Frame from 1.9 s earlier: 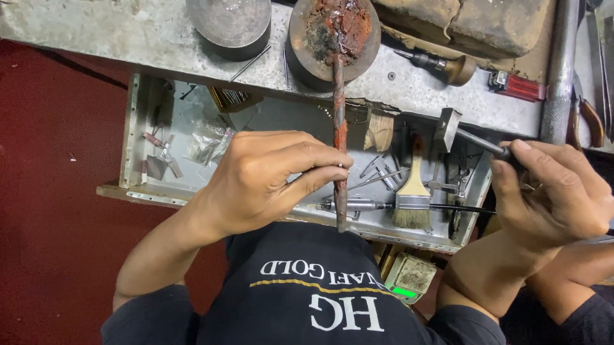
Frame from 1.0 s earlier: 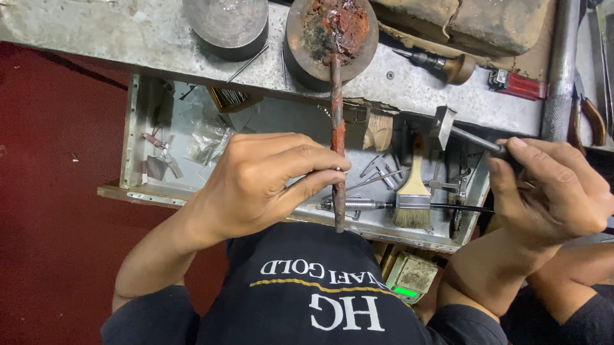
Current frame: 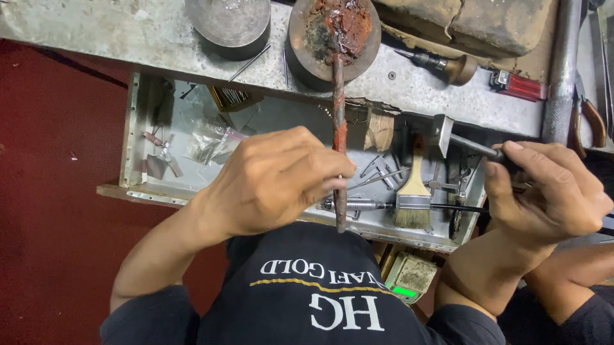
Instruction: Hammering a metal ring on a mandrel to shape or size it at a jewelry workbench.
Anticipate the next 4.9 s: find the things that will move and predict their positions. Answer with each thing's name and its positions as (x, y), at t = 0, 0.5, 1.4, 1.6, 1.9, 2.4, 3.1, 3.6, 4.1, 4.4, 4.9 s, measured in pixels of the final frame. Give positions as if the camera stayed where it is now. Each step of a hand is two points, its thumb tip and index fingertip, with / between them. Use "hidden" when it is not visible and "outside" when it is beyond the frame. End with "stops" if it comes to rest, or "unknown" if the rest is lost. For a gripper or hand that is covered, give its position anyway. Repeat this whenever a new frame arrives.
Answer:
small steel hammer with black handle: (485, 150) (486, 150) (486, 156) (459, 178) (431, 184) (441, 186) (502, 74) (494, 59) (490, 59) stops
tiny steel punch: (340, 177) (334, 177) (347, 171) (354, 177) (354, 178) (353, 176) (317, 53) (282, 19) outside outside outside
left hand: (343, 186)/(348, 172) (340, 185)/(342, 173) (351, 178)/(345, 168) (358, 179)/(350, 170) (358, 173)/(341, 173) (353, 177)/(351, 168) (326, 63)/(332, 49) unknown
right hand: (487, 158)/(511, 145) (487, 156)/(511, 145) (488, 163)/(512, 149) (469, 183)/(489, 170) (443, 187)/(454, 176) (453, 191)/(467, 177) (507, 87)/(518, 80) (497, 71)/(509, 64) (495, 70)/(506, 65) stops

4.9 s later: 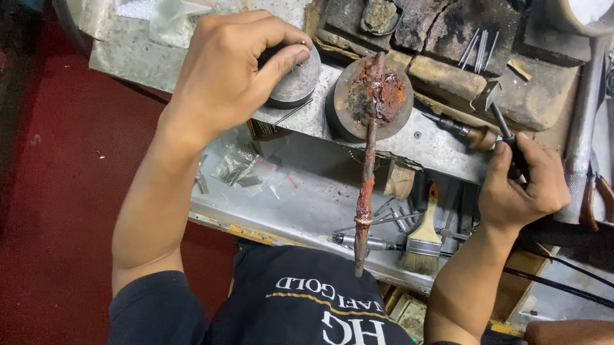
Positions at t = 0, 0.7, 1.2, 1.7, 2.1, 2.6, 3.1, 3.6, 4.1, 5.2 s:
small steel hammer with black handle: (505, 129) (503, 128) (503, 127) (503, 130) (501, 129) (501, 129) (502, 132) (467, 221) (450, 239) (438, 244)
tiny steel punch: (303, 44) (302, 43) (359, 153) (386, 230) (382, 227) (383, 227) (383, 227) (383, 226) (382, 225) (383, 231)
left hand: (308, 51)/(308, 42) (309, 51)/(309, 42) (361, 164)/(364, 151) (386, 236)/(385, 226) (383, 235)/(381, 223) (385, 233)/(376, 225) stops
right hand: (507, 140)/(519, 137) (509, 139)/(519, 136) (508, 139)/(520, 137) (507, 141)/(519, 138) (505, 141)/(516, 137) (505, 141)/(516, 138) (504, 144)/(517, 140) (473, 225)/(490, 220) (464, 243)/(478, 237) (457, 246)/(468, 243)

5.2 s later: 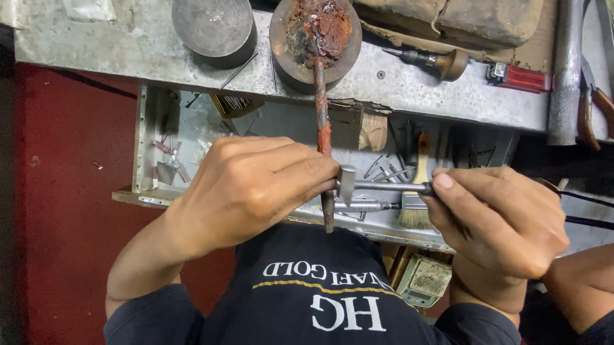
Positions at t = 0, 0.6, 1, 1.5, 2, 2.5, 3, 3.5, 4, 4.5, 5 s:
small steel hammer with black handle: (408, 187) (409, 187) (412, 188) (410, 187) (485, 105) (502, 46) (506, 78) (489, 155) (425, 184) (422, 187) (412, 188)
tiny steel punch: (338, 180) (339, 180) (340, 179) (339, 179) (314, 175) (314, 173) (334, 174) (336, 172) (338, 177) (337, 179) (340, 183)
left hand: (339, 178)/(329, 173) (338, 172)/(327, 174) (340, 171)/(329, 173) (337, 170)/(327, 174) (321, 183)/(327, 171) (319, 181)/(326, 165) (337, 182)/(335, 171) (339, 181)/(334, 169) (343, 185)/(336, 172) (341, 181)/(333, 172) (333, 164)/(326, 175)
right hand: (427, 185)/(439, 180) (427, 187)/(436, 180) (430, 188)/(442, 180) (429, 184)/(440, 180) (491, 113)/(508, 106) (502, 57)/(516, 51) (510, 93)/(525, 83) (495, 163)/(517, 155) (441, 191)/(458, 179) (438, 190)/(453, 182) (434, 190)/(444, 185)

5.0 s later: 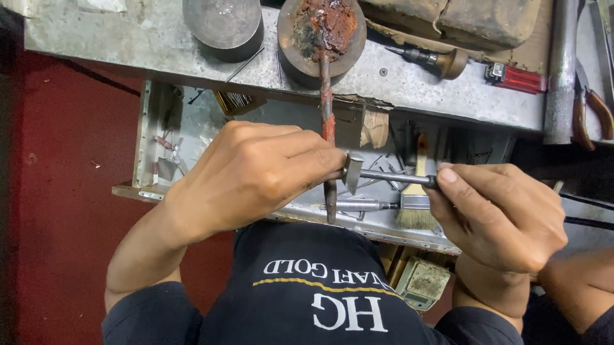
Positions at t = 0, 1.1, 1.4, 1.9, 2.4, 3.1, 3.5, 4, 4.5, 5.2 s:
small steel hammer with black handle: (413, 179) (430, 185) (423, 185) (412, 185) (460, 178) (445, 180) (411, 183) (478, 179) (502, 86) (501, 61)
tiny steel punch: (342, 171) (342, 167) (344, 170) (342, 171) (334, 163) (340, 166) (341, 172) (329, 162) (325, 179) outside
left hand: (336, 152)/(329, 163) (344, 165)/(333, 163) (336, 155)/(326, 167) (335, 157)/(329, 164) (336, 173)/(336, 158) (342, 168)/(331, 166) (330, 153)/(319, 168) (334, 171)/(332, 157) (325, 184)/(326, 172) outside
right hand: (433, 180)/(444, 176) (442, 194)/(459, 178) (433, 186)/(446, 179) (429, 185)/(439, 182) (468, 187)/(490, 177) (457, 189)/(475, 176) (426, 185)/(439, 179) (483, 187)/(504, 177) (503, 99)/(518, 90) (502, 73)/(516, 64)

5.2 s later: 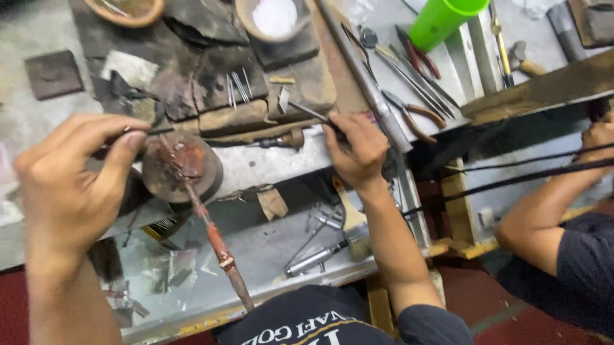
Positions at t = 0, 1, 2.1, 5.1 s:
small steel hammer with black handle: (321, 118) (326, 111) (327, 111) (333, 106)
tiny steel punch: (128, 129) (99, 92) (87, 168) hidden
left hand: (141, 129)/(144, 123) (103, 97)/(101, 94) (95, 172)/(92, 166) unknown
right hand: (328, 125)/(332, 116) (332, 118)/(337, 111) (332, 118)/(337, 111) (342, 114)/(346, 108)

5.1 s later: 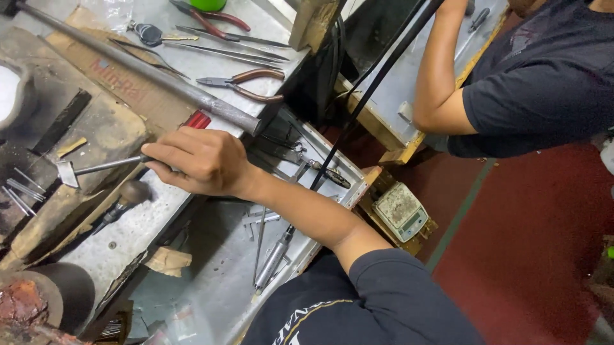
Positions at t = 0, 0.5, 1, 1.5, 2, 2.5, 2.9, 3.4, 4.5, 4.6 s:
small steel hammer with black handle: (129, 161) (135, 160) (152, 154) (126, 172) (146, 159) (145, 160) (143, 159) (142, 160) (153, 167) (165, 186)
right hand: (148, 160)/(147, 152) (152, 159)/(152, 149) (167, 158)/(150, 152) (135, 176)/(138, 164) (154, 163)/(156, 152) (155, 164)/(157, 153) (156, 164)/(157, 152) (156, 164)/(157, 153) (165, 171)/(164, 162) (176, 191)/(172, 179)

